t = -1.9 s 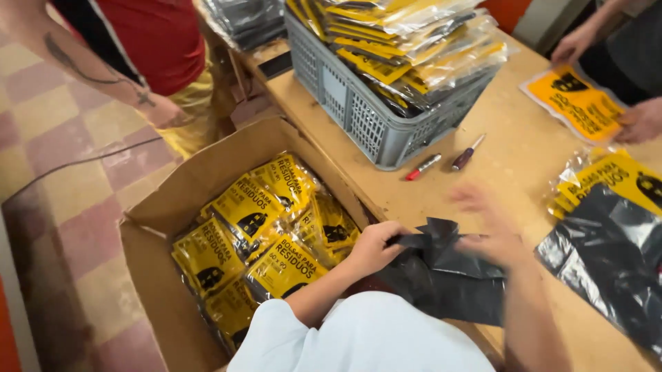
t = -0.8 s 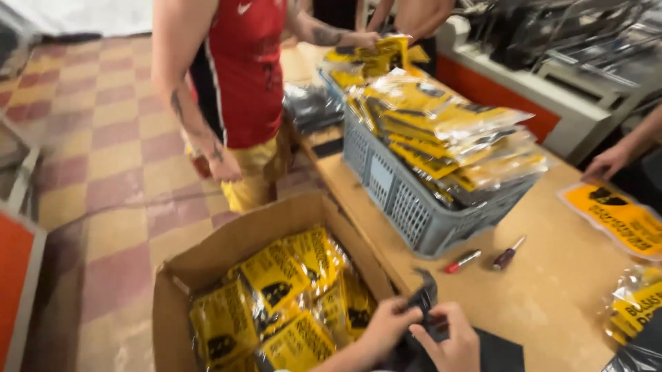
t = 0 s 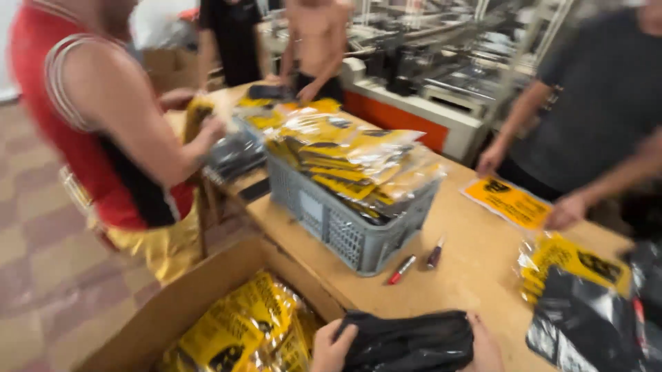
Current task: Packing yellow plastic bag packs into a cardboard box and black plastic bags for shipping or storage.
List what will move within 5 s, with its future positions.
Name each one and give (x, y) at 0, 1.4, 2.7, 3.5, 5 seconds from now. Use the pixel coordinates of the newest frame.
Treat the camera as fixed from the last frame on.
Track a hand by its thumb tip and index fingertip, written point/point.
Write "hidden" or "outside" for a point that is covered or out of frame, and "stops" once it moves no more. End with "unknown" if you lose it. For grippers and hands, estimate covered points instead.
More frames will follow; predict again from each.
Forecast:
black plastic bag: (405, 341) (334, 343) (422, 304) (402, 319) (415, 304)
left hand: (352, 322)/(351, 329) (368, 348)/(361, 315) (297, 304)/(306, 295) (327, 302)/(326, 307) (321, 303)/(323, 301)
right hand: (472, 313)/(466, 315) (386, 369)/outside (513, 283)/(503, 274) (463, 256)/(462, 242) (505, 310)/(495, 290)

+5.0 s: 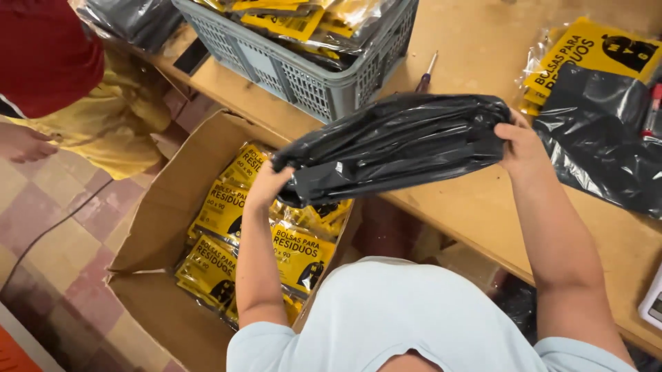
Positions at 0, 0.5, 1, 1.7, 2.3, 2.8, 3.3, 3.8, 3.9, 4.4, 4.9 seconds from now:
black plastic bag: (393, 147) (445, 190) (456, 177) (470, 202) (473, 184) (504, 187) (506, 175) (498, 183) (503, 186) (510, 189) (548, 151)
left hand: (295, 167)/(298, 164) (367, 162)/(348, 183) (394, 157)/(391, 159) (441, 160)/(438, 155) (444, 167)/(471, 134) (524, 136)/(560, 107) (524, 156)/(555, 133) (494, 183)/(500, 161) (495, 185)/(498, 164) (491, 187)/(482, 169) (521, 129)/(524, 103)
right hand: (493, 130)/(484, 110) (510, 187)/(518, 189) (509, 169)/(516, 174) (514, 220)/(525, 211) (503, 223)/(514, 177) (528, 203)/(548, 174) (541, 162)/(533, 170) (525, 224)/(528, 185) (527, 218)/(534, 182) (538, 211)/(541, 180) (598, 176)/(614, 160)

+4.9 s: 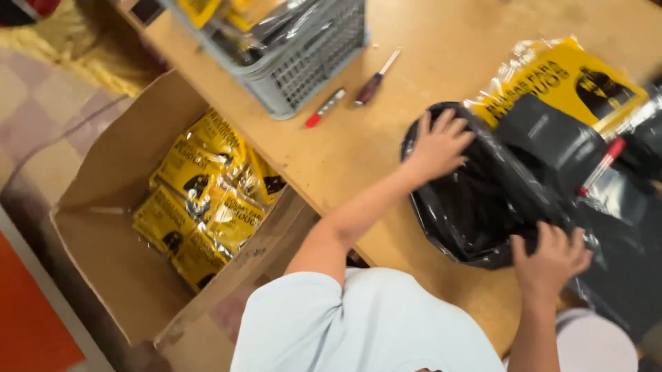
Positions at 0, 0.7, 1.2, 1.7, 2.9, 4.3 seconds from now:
black plastic bag: (486, 191) (487, 172) stops
small stack of yellow bag packs: hidden (270, 172) (270, 172) (270, 172) (280, 169) (384, 181)
left hand: (461, 163)/(468, 137) (340, 253)/(339, 247) (277, 241)/(278, 235) (261, 247)/(262, 243) (283, 173)/(291, 187) (346, 270)/(351, 267)
right hand: (518, 234)/(540, 221) (340, 229)/(336, 207) (312, 198)/(307, 158) (289, 175)/(274, 144) (277, 178)/(275, 154) (399, 148)/(405, 128)

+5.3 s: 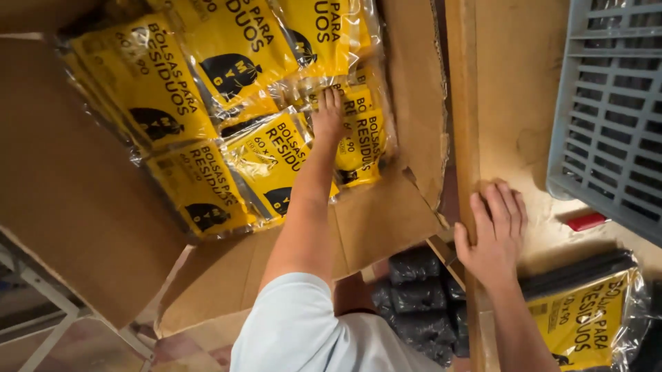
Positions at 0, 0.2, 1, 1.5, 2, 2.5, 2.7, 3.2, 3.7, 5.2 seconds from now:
thick stack of yellow bag packs: (352, 132) (350, 133) (350, 138) (355, 137) (353, 154) (363, 159) (365, 159) (356, 154) (357, 153) (370, 332)
left hand: (348, 134)/(336, 93) (344, 140)/(338, 109) (330, 108)/(329, 100) (348, 113)/(344, 84) (344, 142)/(346, 121) (363, 153)/(362, 137) (352, 161)/(346, 141) (339, 170)/(334, 145) (329, 155)/(325, 141) (345, 354)/(329, 304)
right hand: (456, 221)/(472, 194) (455, 219)/(470, 192) (458, 224)/(473, 198) (458, 218)/(474, 194) (463, 220)/(475, 194) (454, 216)/(460, 194) (372, 208)/(374, 175) (385, 166)/(391, 126) (364, 154)/(379, 128) (452, 352)/(395, 299)

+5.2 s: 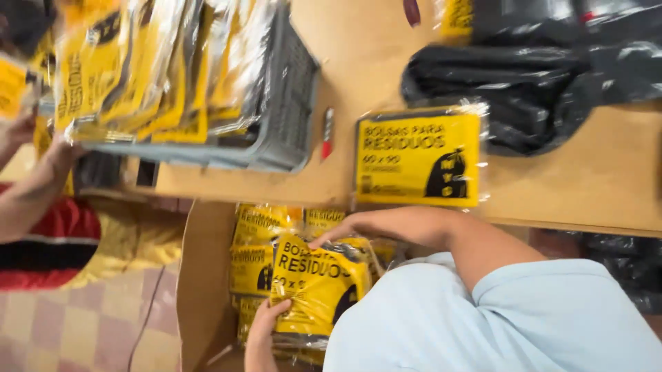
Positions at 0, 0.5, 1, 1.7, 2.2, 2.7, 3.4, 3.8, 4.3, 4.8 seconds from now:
black plastic bag: (496, 95) (496, 95) (496, 95) (496, 95) (496, 95) (496, 95) (496, 95) (496, 95) (503, 96) (541, 131)
thick stack of yellow bag packs: (321, 284) (384, 166) (409, 155) (401, 149) (397, 151) (396, 159) (377, 91) (369, 90) (373, 87) (375, 99)
left hand: (294, 301)/(291, 295) (348, 178)/(343, 177) (363, 166)/(351, 165) (364, 166)/(362, 159) (354, 138)/(356, 144) (363, 161)/(363, 156) (356, 70)/(343, 48) (367, 57)/(354, 31) (398, 128)/(392, 95) (484, 135)/(486, 130)
right hand: (310, 247)/(310, 260) (392, 90)/(385, 116) (503, 133)/(495, 141) (460, 141)/(454, 145) (432, 154)/(443, 151) (438, 170)/(443, 163) (372, 137)/(403, 133) (359, 122)/(377, 149) (466, 130)/(475, 122) (564, 189)/(571, 160)

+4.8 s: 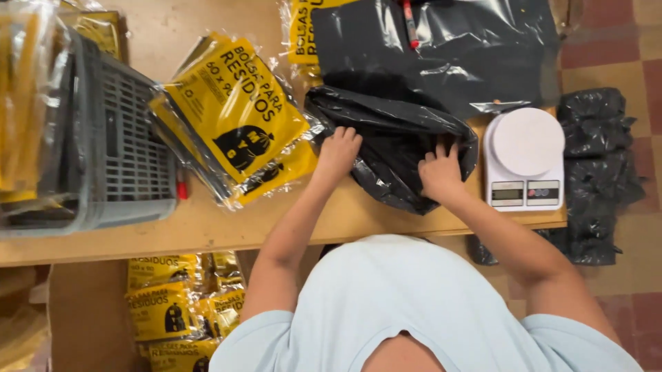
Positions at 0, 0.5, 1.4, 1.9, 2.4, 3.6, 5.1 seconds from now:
black plastic bag: (395, 145) (405, 155) (411, 164) stops
thick stack of yellow bag packs: (236, 119) (236, 119) (256, 147) (239, 135) stops
yellow garbage bag pack: hidden hidden (282, 155) (292, 162) (275, 200) (370, 186) (362, 188)
yellow garbage bag pack: hidden hidden (228, 144) (228, 144) (228, 144) (228, 144) (245, 159)
left hand: (354, 149)/(355, 144) (366, 185)/(367, 186) (296, 219)/(278, 207) (275, 128)/(266, 120) (282, 161)/(275, 140) (332, 193)/(324, 189) (199, 134)/(209, 130)
right hand: (422, 192)/(424, 166) (425, 151)/(425, 135) (320, 219)/(324, 220) (322, 194)/(328, 202) (263, 227)/(289, 233) (397, 167)/(409, 192) (266, 223)/(268, 217)

